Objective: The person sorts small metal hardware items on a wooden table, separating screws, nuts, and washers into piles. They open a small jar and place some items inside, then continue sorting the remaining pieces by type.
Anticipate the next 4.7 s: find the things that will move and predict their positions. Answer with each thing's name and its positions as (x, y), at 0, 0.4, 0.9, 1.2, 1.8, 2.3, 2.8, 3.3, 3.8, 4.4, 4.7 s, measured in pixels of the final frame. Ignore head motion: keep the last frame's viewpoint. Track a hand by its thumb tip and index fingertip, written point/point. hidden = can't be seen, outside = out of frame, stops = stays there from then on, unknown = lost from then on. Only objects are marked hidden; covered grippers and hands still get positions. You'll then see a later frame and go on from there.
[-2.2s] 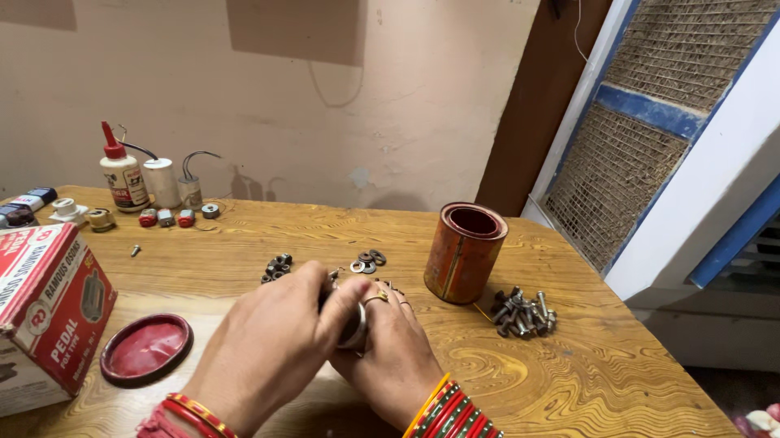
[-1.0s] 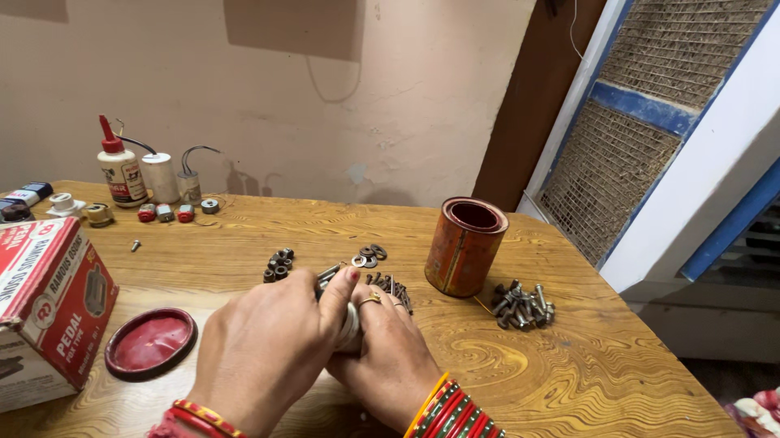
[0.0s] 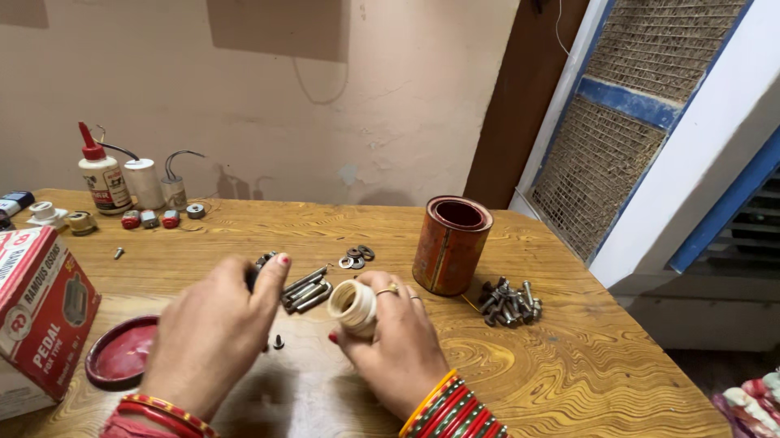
small cream plastic jar: (357, 309) (416, 287) (425, 286) (412, 303) (378, 366) (370, 372) (357, 335) (358, 348) (363, 347) (373, 344) (380, 342)
black jar cap: (252, 277) (249, 296) (227, 304) stops
left hand: (274, 270)/(246, 298) (249, 306)/(239, 278) (293, 335)/(294, 317) (258, 327)/(262, 321) (341, 317)/(347, 313) (339, 340)/(355, 338) (320, 318)/(348, 319) (309, 315)/(346, 318) (318, 316)/(355, 325) (330, 318)/(355, 338) (332, 319)/(361, 341)
right hand: (333, 334)/(359, 285) (383, 299)/(410, 273) (397, 303)/(417, 272) (393, 328)/(408, 287) (381, 393)/(368, 336) (362, 407)/(367, 342) (335, 366)/(348, 310) (346, 371)/(357, 305) (349, 370)/(355, 311) (357, 366)/(361, 308) (363, 361)/(370, 308)

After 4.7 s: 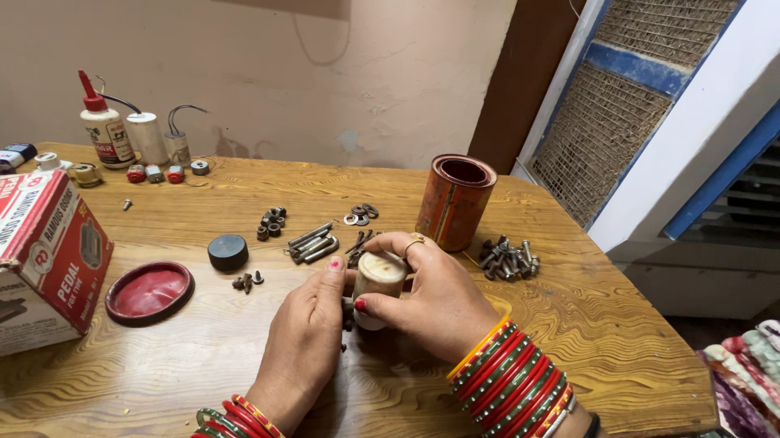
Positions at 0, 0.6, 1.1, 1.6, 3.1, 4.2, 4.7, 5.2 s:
small cream plastic jar: (379, 286) (404, 278) (413, 269) (429, 262) (427, 257) (362, 256) (330, 262) (187, 189)
bunch of mixed small screws, nuts and washers: (349, 316) (374, 333) stops
left hand: (333, 262)/(360, 287) (356, 271)/(373, 296) (357, 270)/(373, 297) (357, 270)/(369, 296) (352, 264)/(366, 291) (369, 274)/(353, 235) (332, 292)/(322, 225) (205, 197)/(147, 160)
right hand: (363, 302)/(370, 255) (384, 290)/(390, 246) (398, 276)/(411, 235) (411, 265)/(431, 234) (408, 262)/(427, 225) (389, 232)/(383, 240) (391, 243)/(391, 236) (361, 269)/(368, 248)

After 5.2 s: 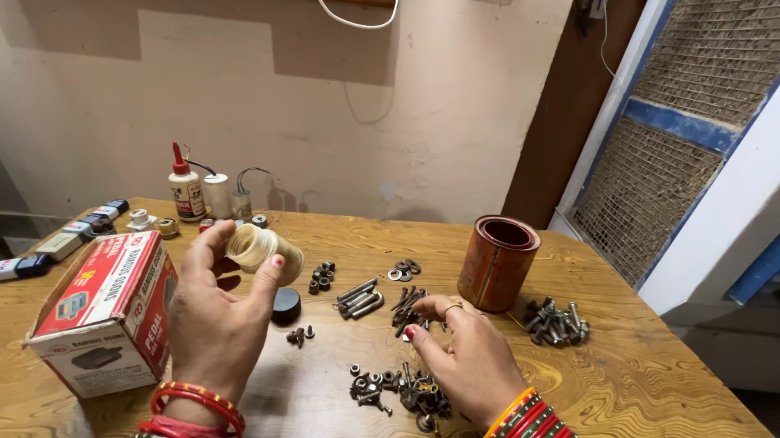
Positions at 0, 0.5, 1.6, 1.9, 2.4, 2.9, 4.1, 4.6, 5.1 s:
small cream plastic jar: (264, 252) (251, 252) (263, 271) stops
bunch of mixed small screws, nuts and washers: (406, 391) (406, 391) (400, 384) (392, 383) (382, 385) (375, 386) (449, 403) stops
left hand: (278, 258)/(232, 225) (268, 261)/(235, 236) (366, 392)/(364, 370) (336, 377)/(334, 365) (329, 370)/(336, 363) (321, 376)/(323, 366) (346, 309)/(353, 317) (378, 368)/(368, 362) (354, 307)/(349, 321)
right hand: (412, 327)/(417, 306) (408, 340)/(412, 320) (429, 381)/(424, 366) (431, 369)/(425, 360) (413, 380)/(404, 369) (399, 385)/(387, 367) (423, 341)/(428, 331) (408, 364)/(413, 355) (457, 294)/(450, 301)

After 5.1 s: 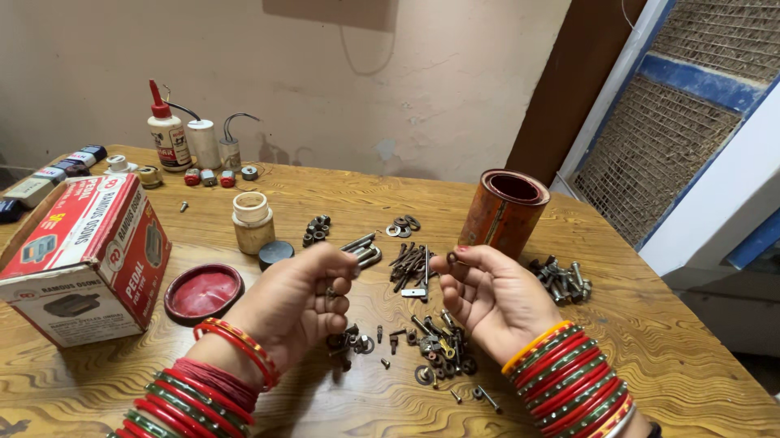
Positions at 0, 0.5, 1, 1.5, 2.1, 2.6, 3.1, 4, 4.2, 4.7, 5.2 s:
small handful of metal nuts: (453, 259) hidden hidden hidden (472, 278) (473, 281) (472, 282) hidden hidden hidden hidden
left hand: (350, 260)/(345, 275) (372, 341)/(355, 331) (346, 257)/(342, 268) (348, 263)/(356, 276) (417, 316)/(407, 309) (410, 332)/(405, 318) (412, 355)/(412, 343) (448, 372)/(424, 360) (442, 355)/(426, 355) (439, 310)/(439, 315) (411, 318)/(409, 317)
right hand: (460, 251)/(452, 258) (407, 338)/(416, 322) (427, 273)/(429, 280) (436, 280)/(437, 288) (471, 241)/(457, 255) (470, 242)/(454, 260) (468, 244)/(453, 262) (450, 265)/(455, 279) (453, 265)/(459, 279) (456, 326)/(470, 321) (455, 321)/(471, 319)

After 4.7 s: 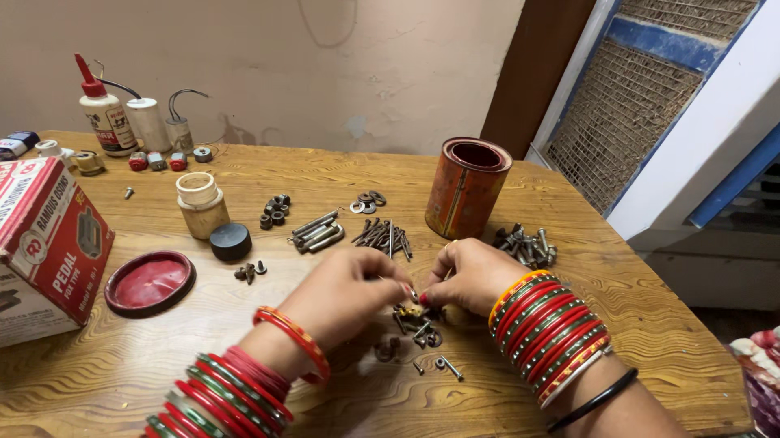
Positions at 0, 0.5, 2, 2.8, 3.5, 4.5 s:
left hand: (402, 285)/(404, 290) (375, 295)/(374, 295) (413, 278)/(416, 284) (376, 292)/(374, 288) (316, 316)/(302, 311) (291, 302)/(278, 302)
right hand: (424, 300)/(438, 294) (422, 295)/(439, 292) (449, 289)/(470, 292) (445, 300)/(456, 300) (415, 309)/(433, 300) (353, 312)/(364, 303)

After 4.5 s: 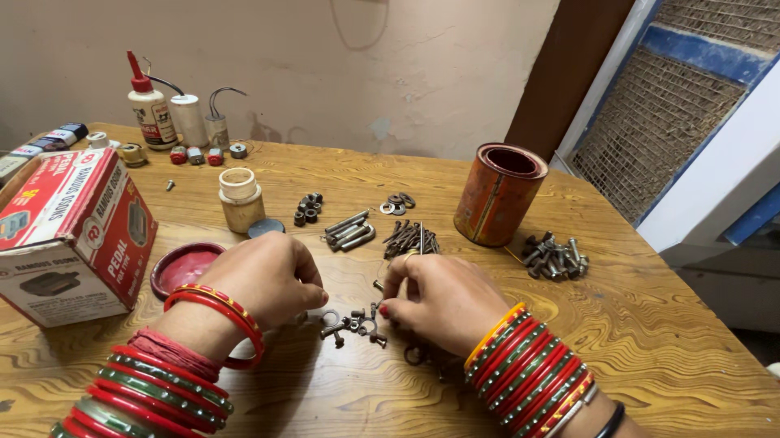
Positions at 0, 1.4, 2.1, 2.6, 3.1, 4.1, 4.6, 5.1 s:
small handful of metal nuts: hidden hidden (446, 253) hidden hidden (461, 275) (469, 265) (485, 268)
left hand: (323, 298)/(310, 297) (343, 313)/(334, 313) (335, 337)/(314, 328) (350, 296)/(333, 294) (364, 311)/(354, 305) (293, 291)/(280, 292) (356, 303)/(350, 307) (329, 284)/(322, 284)
right hand: (384, 310)/(394, 301) (373, 319)/(373, 312) (435, 220)/(434, 239) (399, 284)/(405, 297) (415, 266)/(416, 278) (434, 258)/(429, 263) (451, 244)/(442, 249) (468, 242)/(454, 242)

